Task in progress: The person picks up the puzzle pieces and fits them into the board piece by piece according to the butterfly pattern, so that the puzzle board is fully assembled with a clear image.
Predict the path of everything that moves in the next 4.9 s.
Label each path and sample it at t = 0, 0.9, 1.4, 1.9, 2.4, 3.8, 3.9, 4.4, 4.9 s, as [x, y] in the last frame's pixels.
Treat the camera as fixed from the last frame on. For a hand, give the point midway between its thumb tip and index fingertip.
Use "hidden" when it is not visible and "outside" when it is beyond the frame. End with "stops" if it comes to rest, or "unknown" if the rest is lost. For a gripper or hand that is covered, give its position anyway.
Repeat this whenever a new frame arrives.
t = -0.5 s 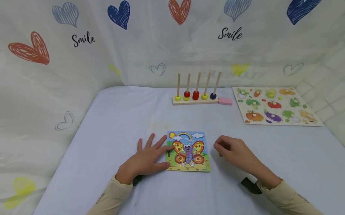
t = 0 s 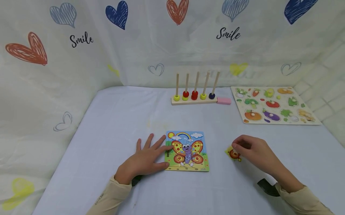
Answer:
butterfly wing puzzle piece: [233, 154] [232, 153] [232, 153] [231, 152] [229, 152] [203, 160] [202, 160] [199, 160] [197, 160]
right hand: [236, 147] [241, 155] [237, 157] [238, 154] [234, 150] [206, 153] [206, 153] [203, 154] [201, 155]

